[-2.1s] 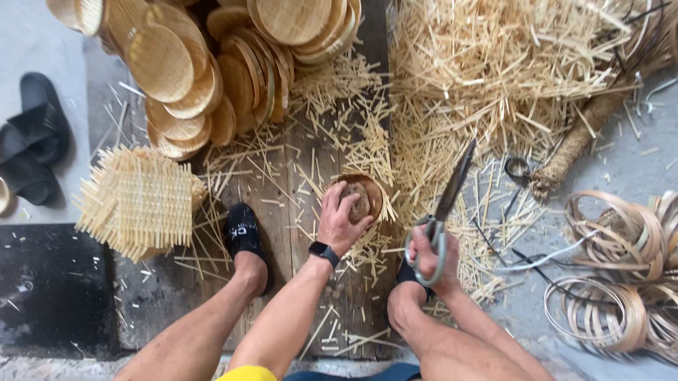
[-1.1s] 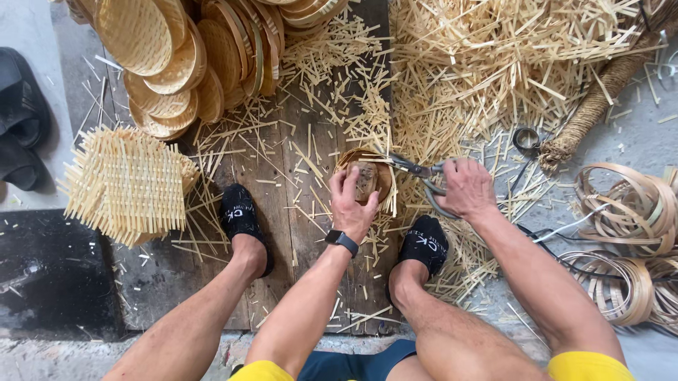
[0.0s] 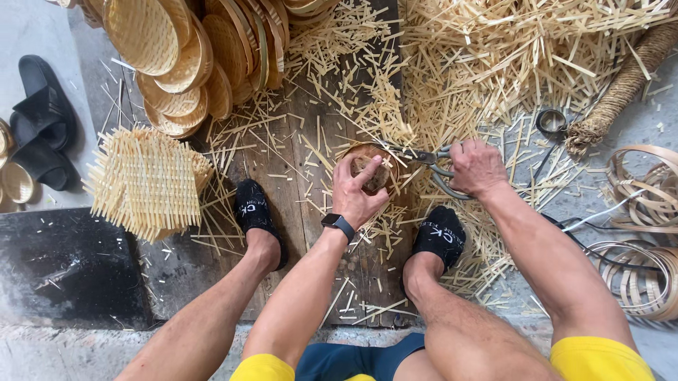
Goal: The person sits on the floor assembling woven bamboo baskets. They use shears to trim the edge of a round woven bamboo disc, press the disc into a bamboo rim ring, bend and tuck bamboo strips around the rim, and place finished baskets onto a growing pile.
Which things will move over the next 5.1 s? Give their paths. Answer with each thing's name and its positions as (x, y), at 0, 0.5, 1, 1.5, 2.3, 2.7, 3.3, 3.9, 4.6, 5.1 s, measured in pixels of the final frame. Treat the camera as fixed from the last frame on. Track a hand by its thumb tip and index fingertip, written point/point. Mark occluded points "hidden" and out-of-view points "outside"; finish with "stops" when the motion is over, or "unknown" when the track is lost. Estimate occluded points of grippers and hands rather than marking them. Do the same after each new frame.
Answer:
large metal shears: (432, 161) (429, 161) (426, 159) (417, 158) (422, 158) (461, 149) (488, 147) stops
round wooden mold with handle: (369, 171) (365, 171) (369, 171) (370, 173) (371, 175) (370, 176) (384, 195) (385, 178) (398, 170) (407, 169)
small round woven bamboo basket: (370, 170) (366, 169) (369, 170) (371, 173) (373, 174) (371, 176) (387, 194) (385, 179) (351, 174) (345, 162)
left hand: (381, 192)/(381, 157) (384, 189)/(357, 152) (382, 188)/(362, 154) (364, 195)/(381, 165) (373, 200)/(384, 187) (363, 170)/(351, 149) (374, 166)/(374, 162) (365, 191)/(371, 187) (312, 135)/(326, 145) (325, 153)/(330, 149)
right hand: (457, 166)/(465, 158) (451, 164)/(459, 160) (434, 174)/(456, 157) (441, 166)/(449, 153) (444, 167)/(450, 150) (471, 166)/(488, 166) (407, 181)/(408, 180) (406, 185)/(408, 193) (427, 171)/(418, 171) (439, 170)/(415, 163)

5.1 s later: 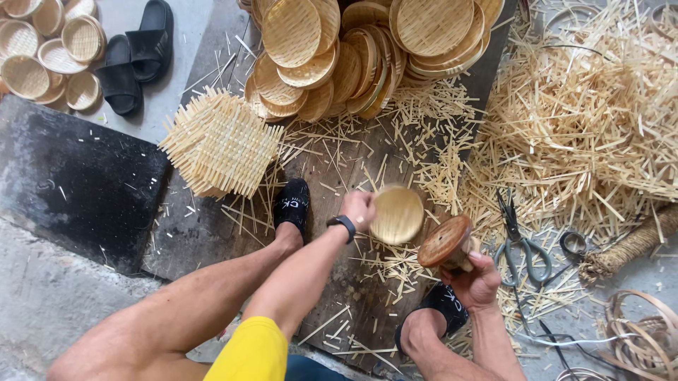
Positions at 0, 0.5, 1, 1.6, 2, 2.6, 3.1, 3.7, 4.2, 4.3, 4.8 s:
round wooden mold with handle: (447, 243) (433, 236) (405, 221) hidden hidden hidden hidden hidden hidden hidden hidden
small round woven bamboo basket: (396, 215) (278, 69) stops
woven bamboo basket piece: (226, 144) (226, 144) (227, 144) (410, 236) (401, 233) (382, 248) stops
bamboo rim ring: hidden hidden hidden hidden hidden hidden (583, 376) outside outside (559, 374) outside
bunch of bamboo rings: (643, 333) (643, 333) (643, 333) (643, 333) (643, 333) (643, 333) (601, 371) (547, 349) stops
left hand: (376, 199)/(379, 197) (408, 212)/(405, 227) (279, 168)/(250, 132) (391, 272)/(412, 251) (370, 224)/(365, 215) (410, 319)/(411, 297) (398, 336)/(396, 319) outside/(357, 378) outside/(495, 355) (476, 334)/(502, 326) (434, 271)/(441, 333)
right hand: (476, 257)/(454, 241) (458, 250)/(444, 227) (426, 235)/(429, 234) (426, 241)/(430, 235) (419, 242)/(427, 239) (637, 373)/outside (542, 362)/(543, 356) outside outside outside (441, 359)/(451, 354)

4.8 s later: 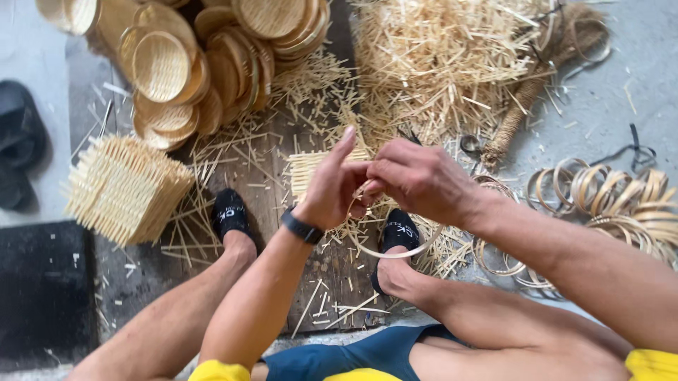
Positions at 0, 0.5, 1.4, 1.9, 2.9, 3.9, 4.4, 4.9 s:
bamboo rim ring: (394, 217) (358, 207) (333, 182) (331, 179) (327, 184) (329, 178) (329, 176) (326, 183)
left hand: (345, 136)/(371, 179) (317, 133)/(331, 168) (308, 144)/(303, 154) (305, 171)/(302, 166) (300, 178)/(297, 175) (324, 148)/(327, 147) (326, 148)/(325, 150) (328, 155)/(327, 154)
right hand: (370, 183)/(374, 175) (327, 167)/(337, 160) (358, 137)/(373, 167) (354, 167)/(356, 163) (351, 177)/(354, 174) (325, 200)/(324, 214) (346, 162)/(351, 164) (351, 141)/(363, 144)

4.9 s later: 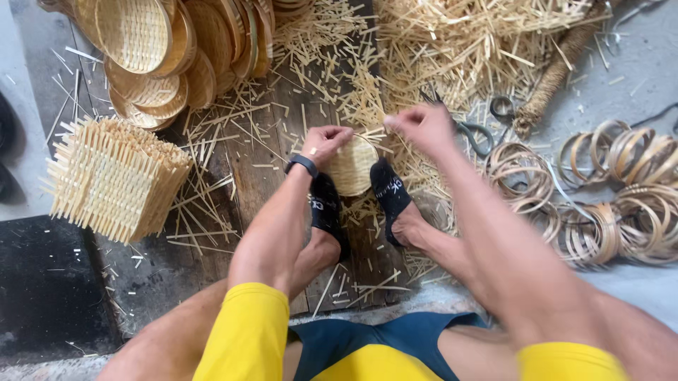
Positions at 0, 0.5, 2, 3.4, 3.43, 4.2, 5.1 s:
large metal shears: (458, 127) (460, 125) (417, 142) (426, 138) (426, 135) (420, 137) (416, 137)
woven bamboo basket piece: (351, 164) hidden (381, 136) (377, 133) (377, 134) (377, 137) (373, 140)
left hand: (353, 134)/(350, 131) (375, 184)/(375, 178) (382, 167)/(381, 134) (384, 158)/(358, 123) (383, 159)/(359, 123) (383, 160)/(363, 124) (385, 161)/(377, 129)
right hand: (386, 121)/(398, 123) (466, 156)/(477, 138) (438, 137)/(443, 136) (437, 143)/(452, 132) (435, 144)/(452, 130) (434, 144)/(446, 131) (423, 149)/(439, 134)

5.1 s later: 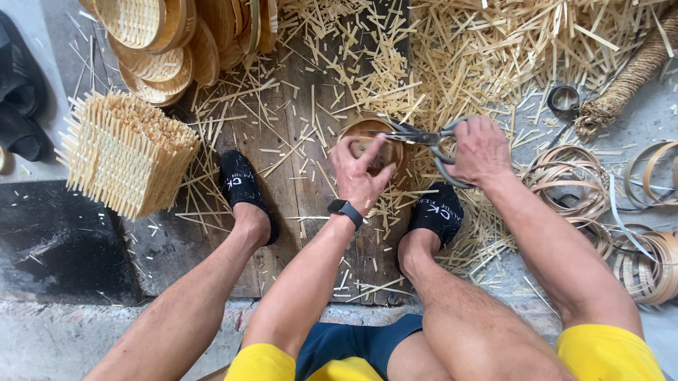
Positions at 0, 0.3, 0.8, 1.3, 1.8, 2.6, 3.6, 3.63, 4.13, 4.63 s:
large metal shears: (435, 141) (440, 142) (437, 133) (434, 141) (479, 111) stops
round wooden mold with handle: (373, 150) (369, 150) (373, 151) (374, 153) (375, 159) (379, 162) (393, 153) (394, 153) (420, 141) (378, 143)
woven bamboo basket piece: (374, 150) (371, 151) (374, 151) (375, 153) (376, 157) (380, 162) (383, 150) (384, 149) outside outside
bamboo rim ring: hidden hidden hidden hidden hidden (380, 162) (254, 63) (248, 59) outside outside
left hand: (392, 169)/(384, 134) (382, 170)/(360, 131) (384, 178)/(390, 138) (366, 180)/(396, 156) (361, 139)/(356, 124) (355, 174)/(359, 169) (375, 129)/(377, 129) (374, 127)/(375, 126) (157, 58)/(224, 47) (346, 133)/(336, 115)
right hand: (443, 154)/(466, 138) (453, 148)/(467, 138) (449, 149)/(471, 132) (443, 150)/(468, 140) (453, 143)/(474, 118) (409, 170)/(408, 169) (382, 174)/(410, 141) (383, 175)/(409, 142) (433, 156)/(417, 128) (393, 143)/(391, 141)

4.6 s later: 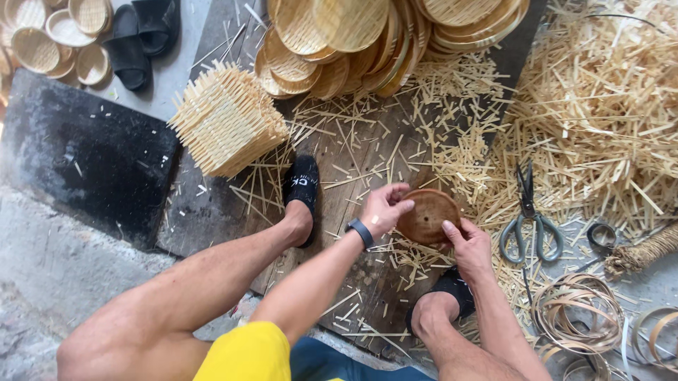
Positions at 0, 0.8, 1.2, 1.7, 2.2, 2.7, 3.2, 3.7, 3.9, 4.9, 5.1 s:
square woven bamboo mat: (217, 121) (202, 89) (420, 187) (432, 221) (416, 237) stops
bamboo rim ring: hidden hidden hidden hidden hidden (574, 348) (594, 354) outside outside (518, 309) (507, 293)
left hand: (410, 198)/(406, 180) (187, 102)/(188, 93) (395, 226)/(414, 219) (398, 210)/(392, 201) (385, 214)/(368, 190) (364, 197)/(347, 175) (527, 363)/(533, 322) outside outside (482, 244)/(500, 269) (461, 230)/(469, 249)
right hand: (444, 224)/(441, 221) (457, 232)/(447, 234) (479, 230)/(464, 221) (449, 232)/(455, 226) (503, 260)/(517, 256) (596, 350)/(610, 354) (645, 375)/(657, 373) outside outside (583, 306)/(563, 293) (602, 311)/(553, 308)

